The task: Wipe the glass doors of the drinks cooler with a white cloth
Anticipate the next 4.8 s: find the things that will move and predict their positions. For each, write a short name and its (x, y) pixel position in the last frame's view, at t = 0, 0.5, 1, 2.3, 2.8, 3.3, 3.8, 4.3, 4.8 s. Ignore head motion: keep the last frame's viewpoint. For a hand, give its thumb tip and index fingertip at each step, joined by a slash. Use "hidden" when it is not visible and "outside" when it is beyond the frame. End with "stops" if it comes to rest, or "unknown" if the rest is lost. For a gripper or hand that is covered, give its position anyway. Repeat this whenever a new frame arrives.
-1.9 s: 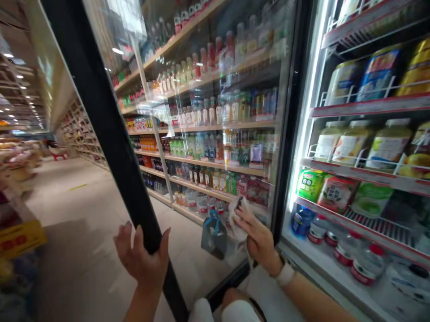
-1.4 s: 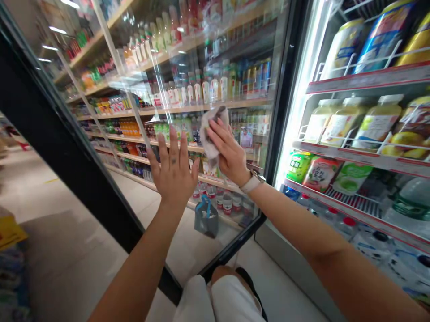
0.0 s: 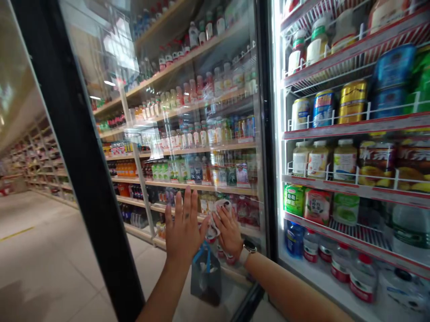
white cloth: (219, 216) (240, 180) (242, 178) (248, 201) (251, 163) (248, 210) (244, 171) (243, 195) (239, 207)
left hand: (208, 214)/(196, 193) (229, 204)/(224, 183) (231, 204)/(231, 185) (232, 204)/(232, 185) unknown
right hand: (218, 229)/(209, 213) (233, 194)/(236, 178) (237, 188)/(241, 173) (240, 212)/(244, 198) (244, 169)/(248, 155) (241, 222)/(243, 207) (238, 180)/(240, 165) (237, 207)/(239, 192) (231, 225)/(230, 210)

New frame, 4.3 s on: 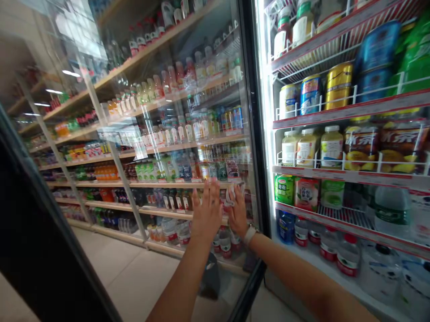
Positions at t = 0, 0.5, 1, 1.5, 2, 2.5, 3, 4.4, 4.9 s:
white cloth: (234, 192) (230, 205) (226, 177) (229, 224) (230, 196) (228, 179) (233, 221) (228, 185) (209, 172)
black-framed glass cooler door: (155, 152) (157, 154) (160, 155) (161, 160) (162, 158) (161, 157) (158, 154) (157, 156) (164, 153)
left hand: (221, 204)/(220, 183) (221, 203)/(220, 184) (226, 205)/(222, 183) (227, 206)/(221, 183) (223, 204)/(221, 183) (217, 204)/(220, 184) (217, 204)/(219, 184) (218, 204)/(220, 184) (188, 217)/(182, 191)
right hand: (228, 205)/(229, 189) (222, 225)/(221, 210) (217, 194)/(216, 178) (223, 244)/(217, 228) (224, 210)/(225, 193) (224, 193)/(222, 175) (229, 237)/(225, 221) (222, 199)/(221, 182) (206, 190)/(202, 169)

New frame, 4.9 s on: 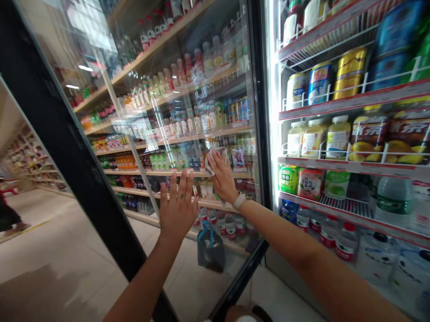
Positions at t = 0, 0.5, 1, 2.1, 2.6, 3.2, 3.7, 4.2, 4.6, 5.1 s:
white cloth: (214, 160) (209, 224) (198, 162) (212, 212) (220, 158) (236, 199) (237, 174) (235, 185) (237, 187) (235, 160)
black-framed glass cooler door: (176, 143) (175, 143) (172, 146) (171, 144) (173, 140) (167, 138) (166, 138) (165, 141) (167, 142) (165, 138)
left hand: (197, 196)/(191, 174) (199, 199)/(191, 177) (200, 200)/(191, 178) (200, 201)/(191, 178) (218, 191)/(213, 168) (229, 183)/(228, 163) stops
right hand: (212, 175)/(208, 157) (209, 237)/(196, 225) (198, 177)/(186, 159) (211, 225)/(200, 213) (219, 169)/(214, 152) (232, 210)/(232, 195) (231, 185)/(232, 170) (231, 194)/(233, 179) (233, 198)/(233, 183) (230, 169)/(230, 153)

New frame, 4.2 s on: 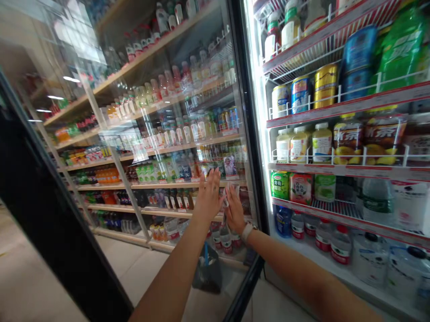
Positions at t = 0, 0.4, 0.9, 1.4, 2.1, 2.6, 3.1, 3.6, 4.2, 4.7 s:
white cloth: (229, 194) (231, 197) (227, 168) (232, 208) (230, 200) (229, 170) (234, 197) (238, 181) (225, 176) (225, 217)
black-framed glass cooler door: (151, 152) (153, 153) (152, 149) (151, 148) (153, 147) (154, 147) (154, 147) (156, 148) stops
left hand: (225, 194)/(221, 173) (226, 194)/(221, 172) (226, 194)/(220, 173) (224, 193)/(220, 173) (221, 193)/(221, 172) (221, 193)/(222, 173) (220, 192)/(220, 173) (221, 193)/(221, 173) (224, 193)/(220, 172) (213, 216)/(212, 193)
right hand: (226, 204)/(226, 188) (227, 208)/(227, 192) (223, 178)/(222, 162) (231, 219)/(227, 205) (228, 214)/(225, 197) (226, 179)/(224, 162) (233, 208)/(230, 191) (234, 191)/(234, 176) (218, 188)/(220, 172) (224, 230)/(216, 214)

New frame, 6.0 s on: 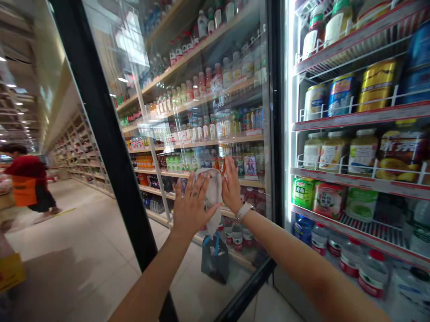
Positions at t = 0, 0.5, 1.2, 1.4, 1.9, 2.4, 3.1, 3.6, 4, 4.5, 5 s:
white cloth: (210, 193) (206, 198) (201, 207) (194, 179) (196, 203) (201, 191) (202, 192) (194, 172) (201, 199) (201, 183) (198, 164)
black-framed glass cooler door: (193, 152) (195, 151) (201, 153) (204, 152) (209, 149) stops
left hand: (218, 201)/(209, 176) (208, 202)/(215, 184) (204, 210)/(210, 195) (200, 184)/(201, 167) (199, 205)/(203, 190) (206, 197)/(207, 181) (207, 197)/(209, 182) (202, 175)/(201, 156) (204, 204)/(209, 189) (208, 188)/(207, 172) (202, 166)/(203, 147)
right hand: (225, 178)/(226, 159) (218, 179)/(221, 160) (215, 178)/(215, 162) stops

